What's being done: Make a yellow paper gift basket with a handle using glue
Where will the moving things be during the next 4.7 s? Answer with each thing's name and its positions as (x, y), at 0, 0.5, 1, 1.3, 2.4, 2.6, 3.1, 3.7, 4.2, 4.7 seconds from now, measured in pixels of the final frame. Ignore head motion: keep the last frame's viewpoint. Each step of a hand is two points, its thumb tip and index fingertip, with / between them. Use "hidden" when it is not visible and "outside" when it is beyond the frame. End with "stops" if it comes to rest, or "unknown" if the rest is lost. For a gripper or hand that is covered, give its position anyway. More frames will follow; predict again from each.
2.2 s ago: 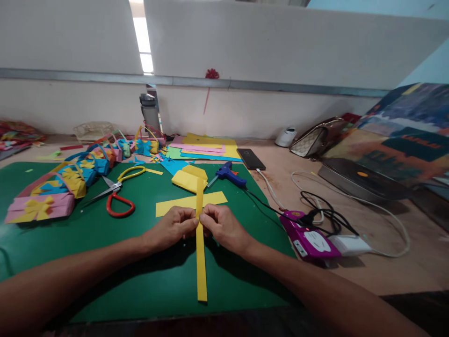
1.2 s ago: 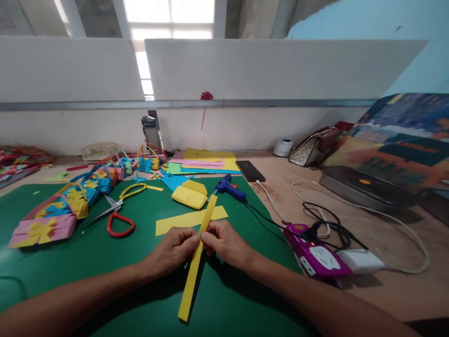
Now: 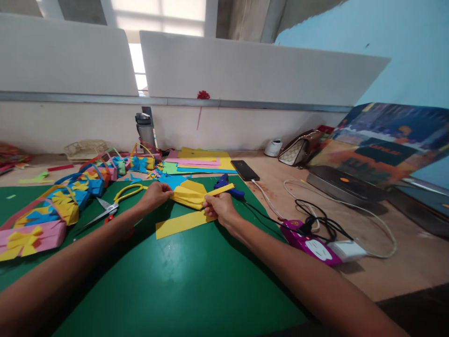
narrow folded yellow paper strip: (203, 196) (203, 195) (209, 194) (215, 193) (209, 218) (209, 218) stops
yellow folded paper basket body: (189, 194) (189, 194) (189, 194) (194, 195) (201, 238) (198, 240) (200, 245) stops
left hand: (176, 190)/(174, 190) (177, 190)/(175, 188) (175, 187)/(175, 185) (196, 190)/(197, 178) (204, 228)/(202, 225) (200, 233)/(197, 227) (203, 237)/(199, 230) stops

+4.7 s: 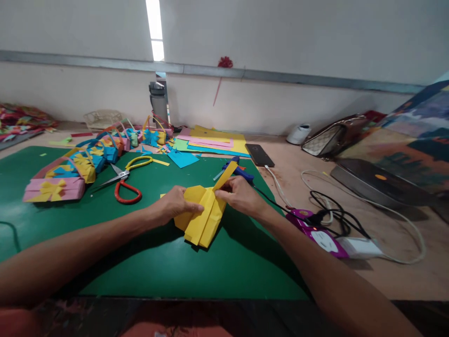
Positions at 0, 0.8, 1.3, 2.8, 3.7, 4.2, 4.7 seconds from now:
narrow folded yellow paper strip: (213, 198) (210, 201) (205, 206) (200, 207) (201, 194) (173, 173) (197, 217)
yellow folded paper basket body: (200, 215) (196, 222) (192, 231) (188, 240) (171, 246) (147, 190) (147, 190)
left hand: (205, 210)/(203, 204) (204, 208)/(204, 205) (202, 209)/(204, 196) (211, 208)/(197, 210) (198, 211)/(184, 212) (178, 180)/(167, 180) (197, 215)/(189, 231)
right hand: (217, 194)/(210, 195) (215, 198)/(204, 199) (210, 203)/(209, 208) (206, 203)/(207, 209) (220, 180)/(217, 189) (233, 180)/(231, 177) (233, 175)/(236, 168)

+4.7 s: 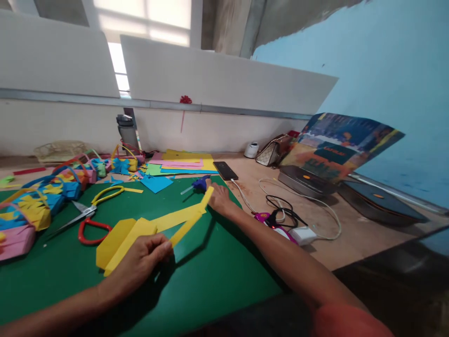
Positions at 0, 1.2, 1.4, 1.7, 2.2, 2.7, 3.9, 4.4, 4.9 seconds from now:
narrow folded yellow paper strip: (174, 240) (180, 231) (178, 234) (173, 236) (182, 229) (181, 233) stops
blue hot glue gun: (201, 185) (220, 194) (221, 194) (220, 204) (219, 220) (206, 221) (205, 225) stops
left hand: (174, 237)/(167, 256) (182, 226)/(184, 221) (179, 226)/(185, 221) (175, 226)/(180, 228) (179, 227)/(180, 234) (179, 230)/(179, 236) (177, 231)/(176, 237) (177, 230)/(177, 236) (175, 234)/(175, 237)
right hand: (204, 191)/(206, 184) (216, 208)/(217, 209) (216, 211)/(212, 207) (218, 223)/(213, 219) (223, 242)/(217, 237) (211, 242)/(209, 240) (209, 246)/(215, 245) stops

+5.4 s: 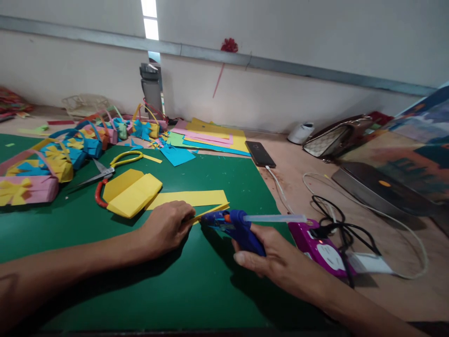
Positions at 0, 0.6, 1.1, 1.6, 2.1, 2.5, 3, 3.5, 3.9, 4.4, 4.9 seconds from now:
narrow folded yellow paper strip: (195, 220) (195, 220) (194, 220) (198, 222) (197, 226) (198, 227) (199, 225) (198, 226) (197, 226) (201, 226) (202, 227)
blue hot glue gun: (232, 225) (233, 227) (265, 214) (233, 186) (216, 188) (217, 190) (219, 187) (212, 186) (213, 186) (215, 187) (211, 188)
left hand: (191, 219)/(190, 221) (191, 218)/(191, 222) (191, 219)/(190, 222) (193, 232)/(194, 228) (196, 246)/(199, 227) (193, 248)/(196, 229) (195, 246)/(197, 227) (192, 225)/(192, 232) (194, 225)/(196, 229) stops
right hand: (231, 252)/(237, 251) (232, 254)/(237, 251) (251, 234)/(253, 231) (220, 202)/(222, 205) (201, 201)/(200, 205) (204, 201)/(203, 202) (205, 199)/(205, 199) (200, 202)/(200, 201) (201, 202)/(202, 199) (203, 202)/(204, 200) (198, 204)/(197, 204)

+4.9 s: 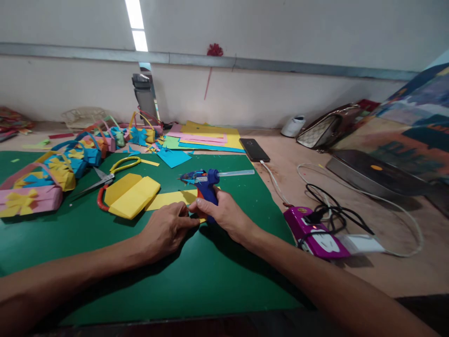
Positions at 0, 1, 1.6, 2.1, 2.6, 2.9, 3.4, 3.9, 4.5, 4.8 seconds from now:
blue hot glue gun: (205, 183) (209, 183) (207, 194) (199, 218) (203, 214) (203, 213) (203, 213) (202, 213) (212, 202) (258, 198)
right hand: (194, 200)/(194, 200) (198, 200)/(200, 197) (209, 208)/(207, 177) (218, 217)/(207, 189) (212, 218)/(206, 183) (211, 216)/(206, 182) (212, 216)/(206, 182) (213, 217)/(207, 181) (213, 209)/(211, 182) (241, 220)/(240, 211)

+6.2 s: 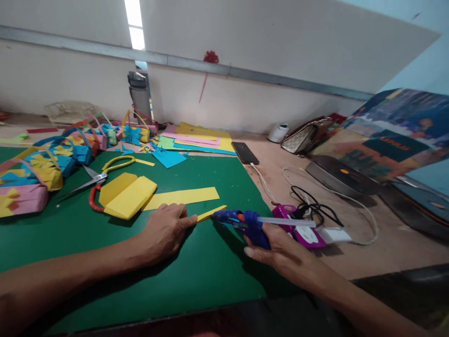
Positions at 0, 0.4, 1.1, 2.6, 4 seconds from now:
blue hot glue gun: (244, 224) (259, 218) (243, 225) (214, 160) (218, 164)
right hand: (247, 246)/(249, 243) (259, 240)/(257, 234) (246, 248)/(250, 249) (221, 164)/(218, 152) (207, 222)/(208, 225)

